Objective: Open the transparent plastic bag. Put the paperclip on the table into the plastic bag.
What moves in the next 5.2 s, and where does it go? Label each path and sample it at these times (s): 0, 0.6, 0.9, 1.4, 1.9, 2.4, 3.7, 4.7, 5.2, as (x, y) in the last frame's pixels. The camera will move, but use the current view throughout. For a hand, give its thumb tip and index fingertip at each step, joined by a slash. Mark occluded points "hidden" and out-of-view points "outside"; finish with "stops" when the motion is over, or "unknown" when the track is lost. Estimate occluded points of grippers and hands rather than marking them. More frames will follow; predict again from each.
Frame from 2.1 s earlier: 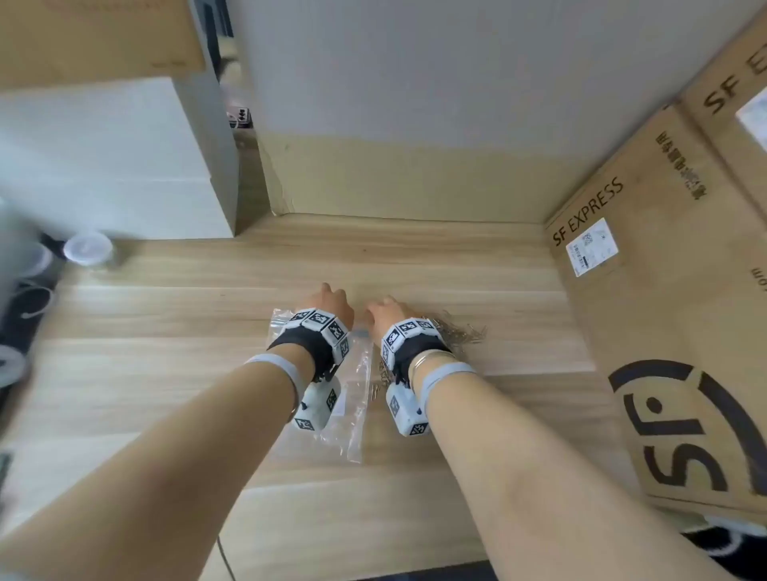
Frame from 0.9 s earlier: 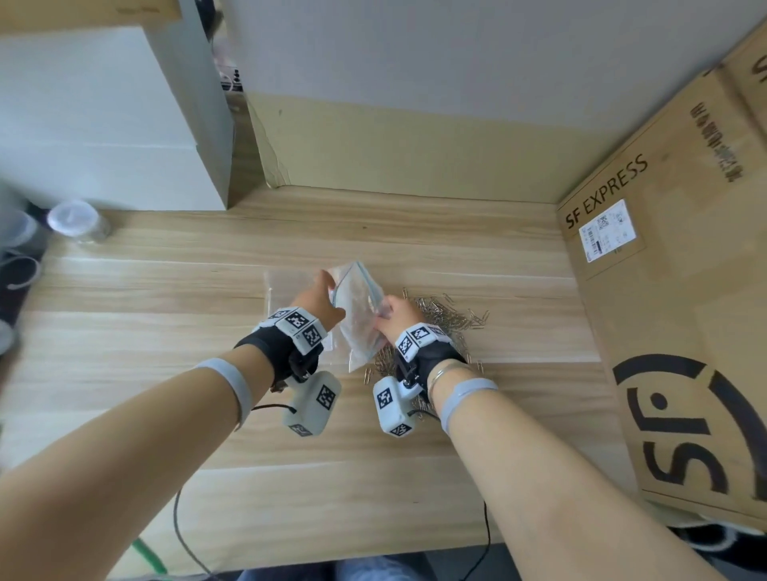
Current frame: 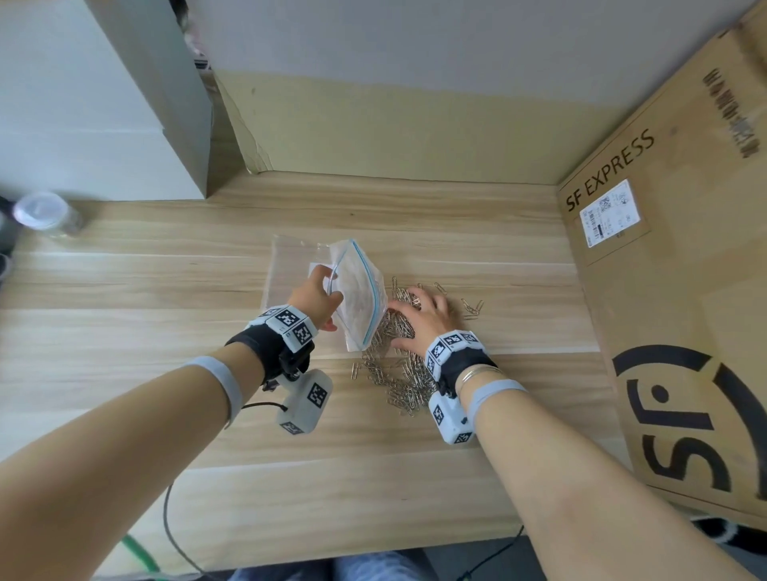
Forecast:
transparent zip plastic bag: (345, 291) (353, 291) (356, 292) (331, 298) (334, 302) (339, 304) (344, 306) (339, 306) (337, 307)
bunch of metal paperclips: (401, 353) (415, 315) (419, 285) (349, 288) (397, 360) (397, 360) (395, 362) (376, 365) (376, 365)
left hand: (335, 294)/(338, 278) (346, 293)/(346, 273) (351, 296)/(351, 276) (343, 286)/(343, 275) (292, 282)/(305, 236) (320, 335)/(309, 318) (327, 328)/(313, 316) (335, 329)/(324, 317) (322, 327)/(308, 314)
right hand: (393, 343)/(388, 304) (405, 324)/(398, 322) (405, 295)/(396, 289) (350, 293)/(335, 282) (370, 283)/(358, 268) (381, 255)/(374, 269) (399, 345)/(391, 339) (346, 303)/(331, 299) (408, 292)/(381, 279)

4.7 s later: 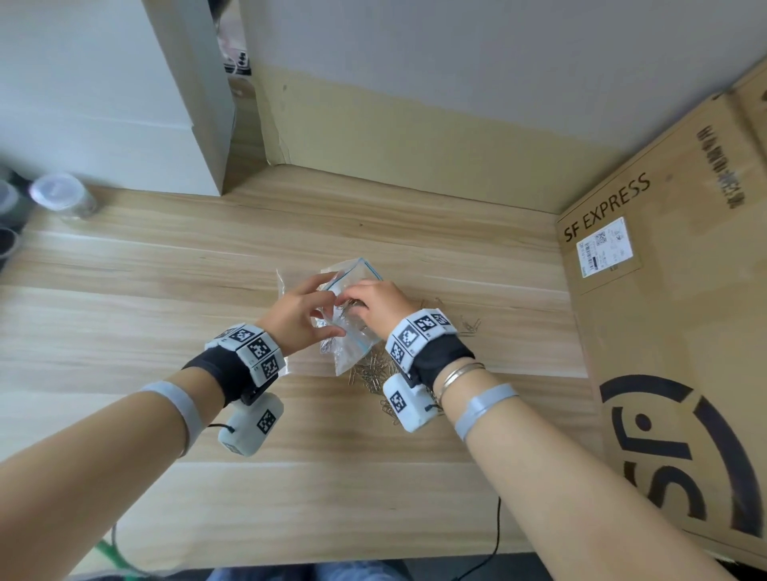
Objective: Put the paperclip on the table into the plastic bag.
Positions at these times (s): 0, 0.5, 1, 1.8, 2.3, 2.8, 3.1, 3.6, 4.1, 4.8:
bunch of metal paperclips: (378, 365) (378, 365) (378, 365) (378, 365) (413, 379) (427, 358) (438, 338) (362, 303) (389, 375) (383, 379)
left hand: (340, 333)/(331, 321) (327, 330)/(317, 316) (331, 329)/(320, 320) (334, 334)/(323, 327) (336, 335)/(324, 327) (336, 335)/(323, 327) (337, 336)/(325, 327) (339, 336)/(327, 327) (330, 332)/(322, 324) (322, 332)/(308, 325)
right hand: (353, 309)/(339, 304) (411, 304)/(386, 290) (458, 315)/(436, 292) (440, 337)/(430, 331) (431, 412)/(400, 347) (421, 365)/(412, 360) (422, 347)/(419, 342) (350, 313)/(344, 306) (400, 275)/(387, 273) (356, 368)/(348, 352)

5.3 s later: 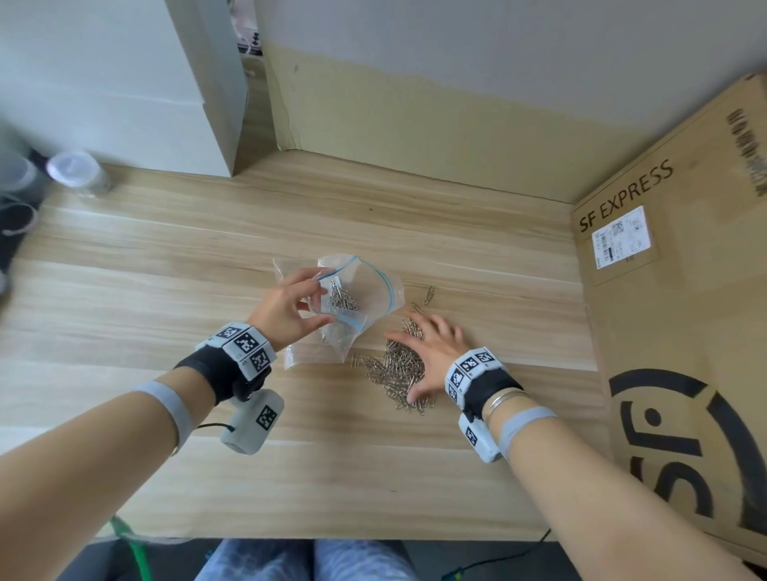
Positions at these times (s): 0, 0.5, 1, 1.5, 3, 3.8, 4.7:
bunch of metal paperclips: (401, 365) (406, 360) (416, 341) (383, 283) (395, 363) (397, 362) (410, 302)
right hand: (412, 404)/(387, 338) (405, 372)/(394, 354) (408, 352)/(401, 345) (369, 294)/(361, 285) (394, 359)/(394, 340) (419, 398)/(385, 339) (403, 305)/(395, 302)

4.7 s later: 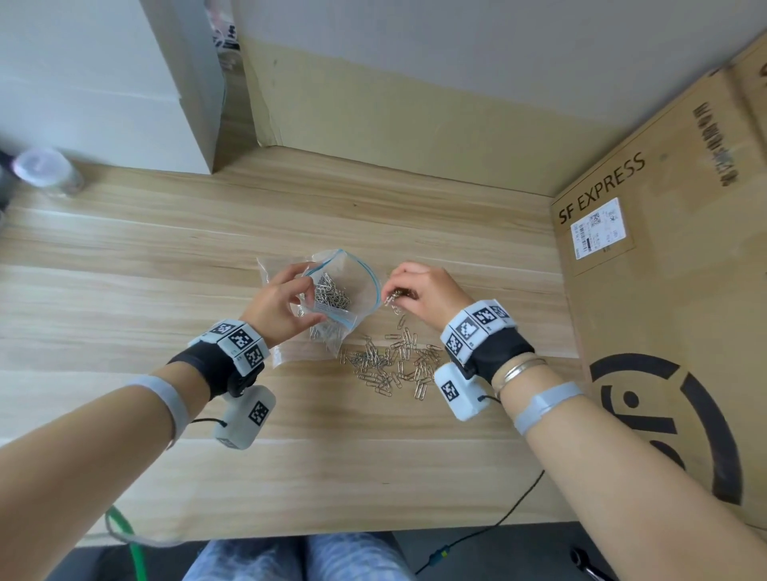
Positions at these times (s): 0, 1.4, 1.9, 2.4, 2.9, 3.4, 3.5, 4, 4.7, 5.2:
bunch of metal paperclips: (397, 296) (384, 362) (384, 362) (384, 362) (384, 369) (404, 334) (402, 335) (409, 354) stops
left hand: (323, 320)/(316, 306) (322, 303)/(309, 297) (305, 311)/(291, 303) (306, 313)/(298, 306) (307, 321)/(296, 317) (320, 328)/(315, 322) (322, 328)/(319, 323) (327, 329)/(317, 326) (327, 332)/(316, 329) (329, 331)/(322, 325)
right hand: (390, 300)/(382, 297) (404, 288)/(391, 281) (387, 275)/(359, 250) (397, 330)/(379, 325) (374, 376)/(365, 354) (374, 401)/(362, 384) (383, 393)/(377, 380) (409, 396)/(424, 412) (457, 334)/(464, 369) (419, 364)/(420, 326)

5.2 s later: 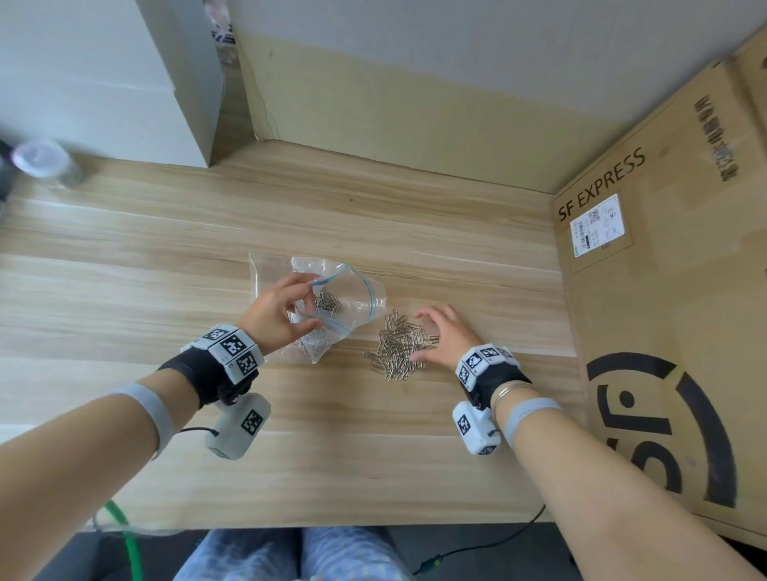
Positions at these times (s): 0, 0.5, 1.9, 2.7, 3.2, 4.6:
bunch of metal paperclips: (401, 346) (389, 352) (382, 356) (371, 362) (380, 355) (376, 363)
left hand: (320, 324)/(312, 317) (317, 325)/(316, 315) (301, 321)/(296, 259) (307, 316)/(309, 262) (306, 317)/(309, 264) (304, 322)/(306, 268)
right hand: (411, 359)/(413, 321) (388, 366)/(381, 341) (380, 269)/(369, 271) (379, 393)/(358, 337) (385, 351)/(379, 352) (373, 322)/(362, 318)

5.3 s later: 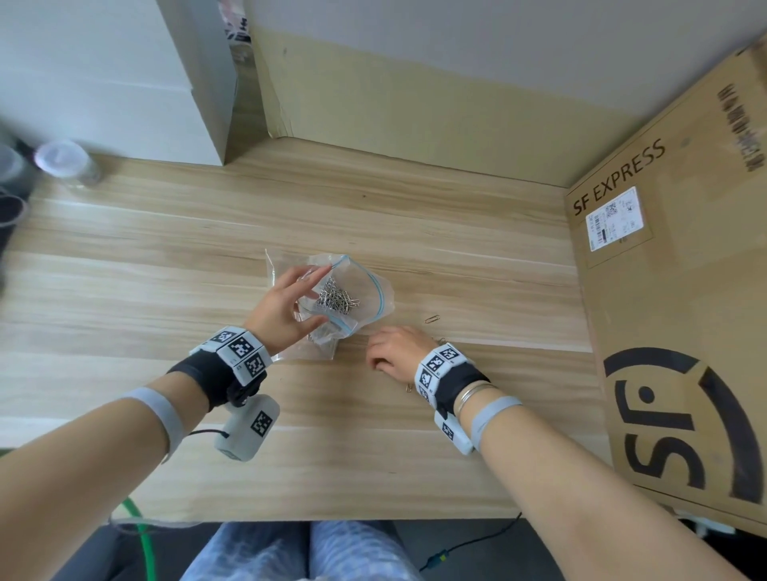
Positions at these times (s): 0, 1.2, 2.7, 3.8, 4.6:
bunch of metal paperclips: (389, 365) (409, 359) stops
right hand: (379, 366)/(375, 369) (410, 351)/(407, 351) (432, 362)/(422, 337) (440, 352)/(437, 352) (435, 362)/(425, 359)

